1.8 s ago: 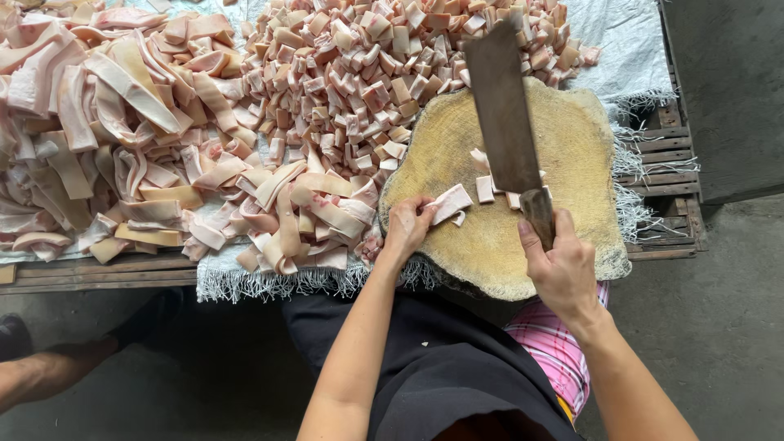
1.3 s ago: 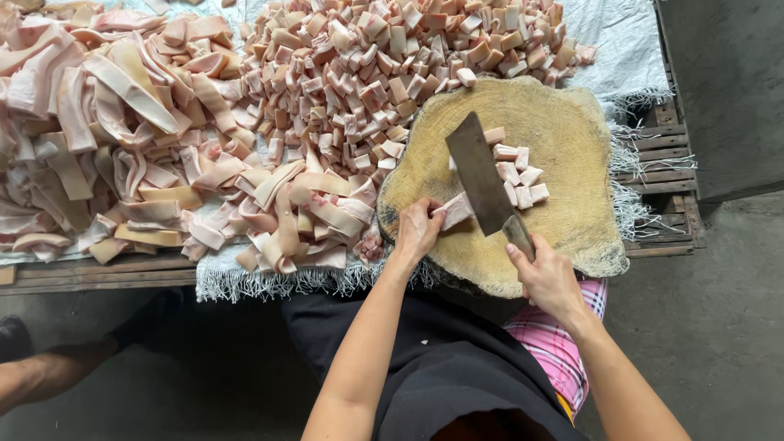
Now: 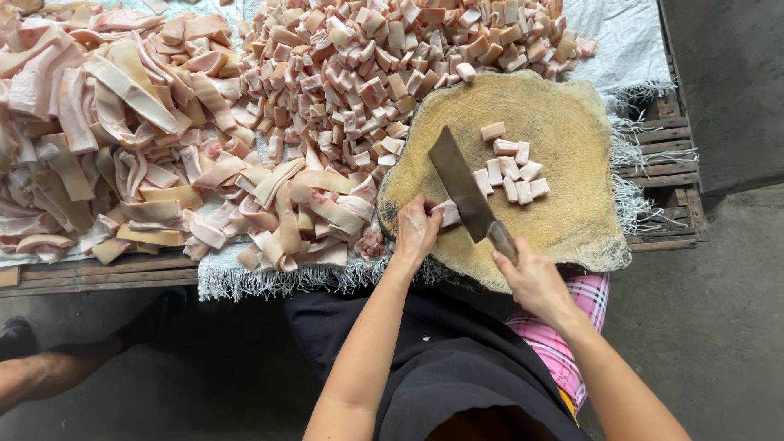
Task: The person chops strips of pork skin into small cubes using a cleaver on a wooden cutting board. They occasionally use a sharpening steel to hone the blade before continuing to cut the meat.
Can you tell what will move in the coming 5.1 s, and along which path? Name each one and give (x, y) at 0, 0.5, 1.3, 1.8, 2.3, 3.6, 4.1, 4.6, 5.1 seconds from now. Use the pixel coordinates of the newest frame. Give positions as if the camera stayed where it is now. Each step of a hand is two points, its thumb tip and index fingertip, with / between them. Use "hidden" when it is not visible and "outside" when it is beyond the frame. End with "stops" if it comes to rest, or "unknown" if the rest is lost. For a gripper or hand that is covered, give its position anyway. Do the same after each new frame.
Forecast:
steel cleaver with wooden handle: (466, 191) (452, 195) (447, 162) (468, 161) (454, 193) (457, 167) (521, 104) (479, 175) (427, 177)
long pale pork skin strip: hidden hidden hidden hidden (337, 208) (427, 205) (431, 203) (412, 210) (409, 215)
left hand: (438, 210)/(434, 208) (426, 205)/(423, 197) (443, 221)/(438, 214) (399, 220)/(395, 208) (351, 218)/(329, 196) (398, 211)/(394, 206) (403, 207)/(400, 204) (385, 214)/(383, 209) (387, 220)/(383, 215)
right hand: (497, 255)/(508, 253) (476, 256)/(496, 249) (465, 224)/(477, 217) (494, 241)/(505, 231) (490, 257)/(504, 246) (482, 229)/(502, 220) (532, 207)/(544, 208) (500, 237)/(515, 237) (459, 240)/(476, 228)

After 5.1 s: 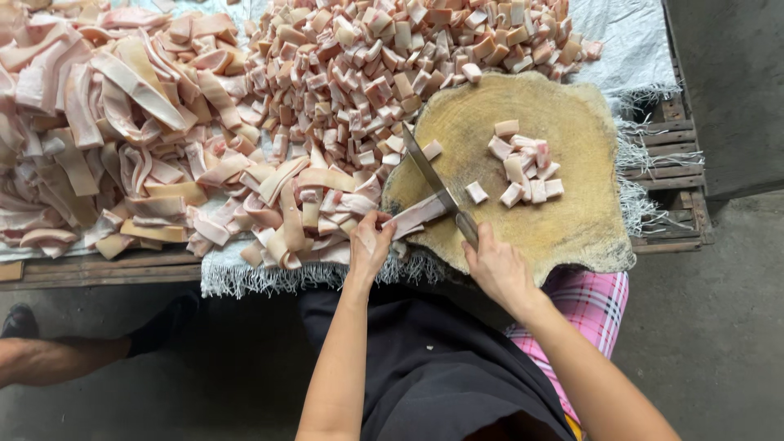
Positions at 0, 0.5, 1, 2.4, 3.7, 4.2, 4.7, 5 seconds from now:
steel cleaver with wooden handle: (434, 179) (499, 155) (461, 172) (444, 173) (504, 179) (499, 183) (505, 180) (511, 180)
long pale pork skin strip: (414, 217) (436, 205) (435, 202) (436, 200) hidden hidden hidden hidden
thick pink pork skin strip: hidden hidden hidden hidden hidden (335, 199) (424, 159) (450, 195)
left hand: (392, 221)/(388, 217) (415, 211)/(412, 205) (419, 205)/(417, 202) (434, 204)/(430, 194) (377, 152)/(337, 111) (347, 212)/(338, 192) (422, 176)/(410, 155) (418, 192)/(413, 187)
right hand: (465, 242)/(483, 230) (514, 217)/(532, 216) (491, 235)/(506, 225) (475, 234)/(489, 230) (528, 246)/(547, 247) (519, 250)/(537, 245) (525, 246)/(545, 238) (531, 243)/(549, 239)

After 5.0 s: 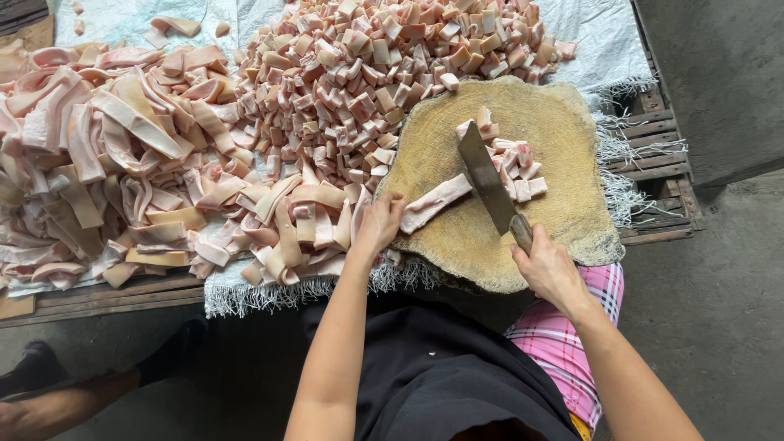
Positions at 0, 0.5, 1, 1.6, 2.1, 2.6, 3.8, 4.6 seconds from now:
steel cleaver with wooden handle: (489, 184) (471, 112) (481, 154) (469, 159) (457, 186) (441, 187) (458, 184) (451, 166)
thick pink pork skin strip: (434, 202) (413, 204) (407, 205) (412, 205) (420, 204) (427, 209) (438, 217) (431, 209)
left hand: (403, 202)/(398, 198) (389, 212)/(385, 207) (391, 213)/(390, 207) (399, 207)/(399, 202) (407, 205)/(410, 203) (418, 204)/(416, 199) (434, 216)/(432, 206) (425, 203)/(425, 190)
right hand: (513, 243)/(531, 238) (498, 216)/(512, 212) (503, 219)/(515, 220) (494, 226)/(506, 224) (489, 244)/(502, 249) (466, 242)/(485, 242) (480, 241)/(493, 243) (478, 237)/(494, 233)

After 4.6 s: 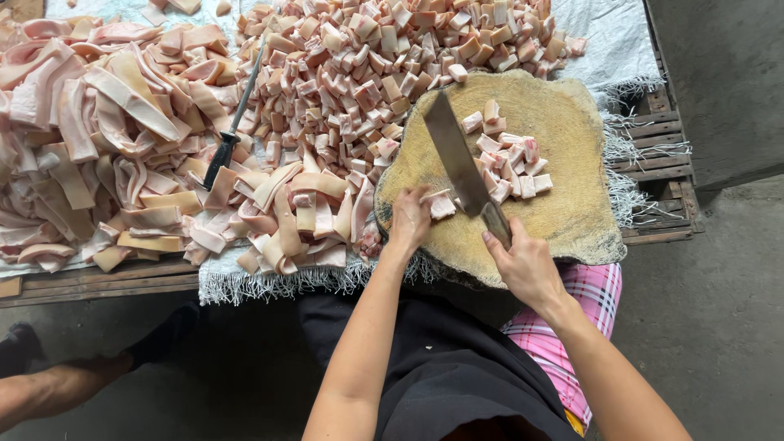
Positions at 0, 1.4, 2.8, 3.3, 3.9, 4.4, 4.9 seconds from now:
steel cleaver with wooden handle: (459, 162) (434, 169) (505, 113) (485, 212) (499, 213) (492, 209) (504, 220)
sharpening steel with black handle: (238, 118) (238, 118) (375, 157) (425, 161) (438, 180) (431, 171) (403, 161)
thick pink pork skin strip: (439, 205) (427, 168) stops
left hand: (429, 198)/(430, 186) (363, 172)/(360, 161) (361, 231)/(342, 224) (391, 254)/(378, 247) (407, 274)/(382, 264) (399, 272)/(376, 268) (383, 264)/(364, 263)
right hand: (485, 235)/(499, 231) (462, 228)/(478, 212) (508, 192)/(519, 193) (529, 258)/(539, 230) (544, 265)/(546, 242) (544, 265)/(547, 231) (544, 277)/(552, 244)

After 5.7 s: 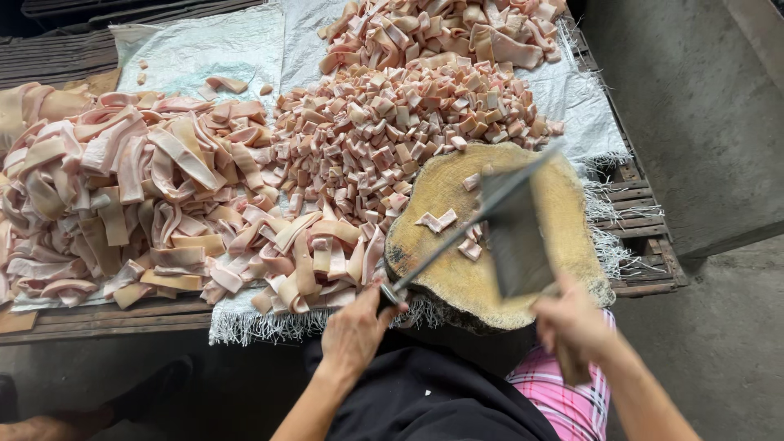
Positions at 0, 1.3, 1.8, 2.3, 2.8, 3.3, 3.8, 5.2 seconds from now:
steel cleaver with wooden handle: (521, 243) (569, 191) (571, 184) (568, 192) (568, 191) (559, 189) (558, 185) (518, 203)
sharpening steel with black handle: (451, 240) (466, 238) (467, 242) (461, 255) (457, 261) (467, 253) (448, 263) (432, 246)
left hand: (405, 308)/(378, 282) (404, 318)/(372, 311) (410, 318)/(383, 307) (408, 324)/(380, 316) (408, 324)/(382, 311) (412, 324)/(385, 305) (403, 330)/(376, 322) (393, 318)/(372, 316)
right hand: (532, 305)/(539, 279) (550, 248)/(562, 230) (548, 243)/(555, 234) (542, 254)/(547, 245) (547, 252)/(550, 238) (542, 242)/(548, 233) (544, 238)/(549, 228) (541, 268)/(544, 254)

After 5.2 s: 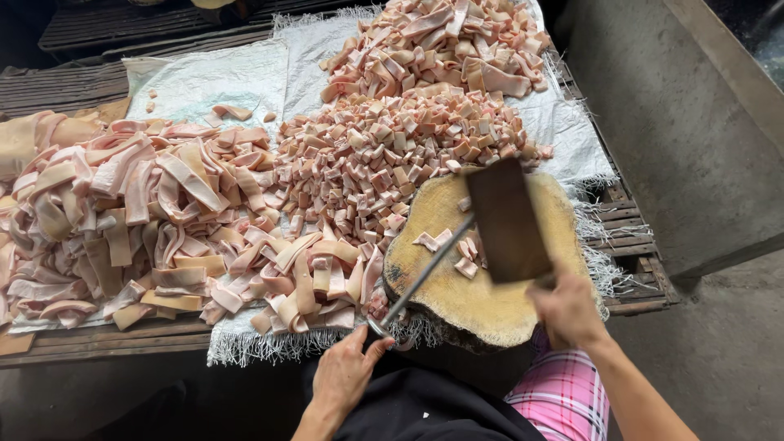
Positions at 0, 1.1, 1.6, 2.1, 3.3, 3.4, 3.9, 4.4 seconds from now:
steel cleaver with wooden handle: (511, 229) (580, 170) (510, 237) (507, 243) (533, 214) (478, 279) (472, 259) (468, 293)
sharpening steel with black handle: (429, 269) (437, 277) (426, 267) (425, 264) (436, 278) (409, 258) (418, 283) (216, 263)
left hand: (391, 340)/(369, 338) (395, 352)/(369, 355) (387, 347)/(363, 342) (382, 345)/(360, 340) (389, 348)/(363, 348) (376, 329)/(357, 331) (381, 353)/(364, 354) (213, 315)/(194, 317)
right hand: (534, 292)/(537, 278) (549, 238)/(563, 223) (514, 290)/(525, 266) (515, 296)/(521, 270) (529, 274)/(539, 266) (505, 332)/(505, 304) (496, 312)/(501, 286) (493, 342)/(505, 316)

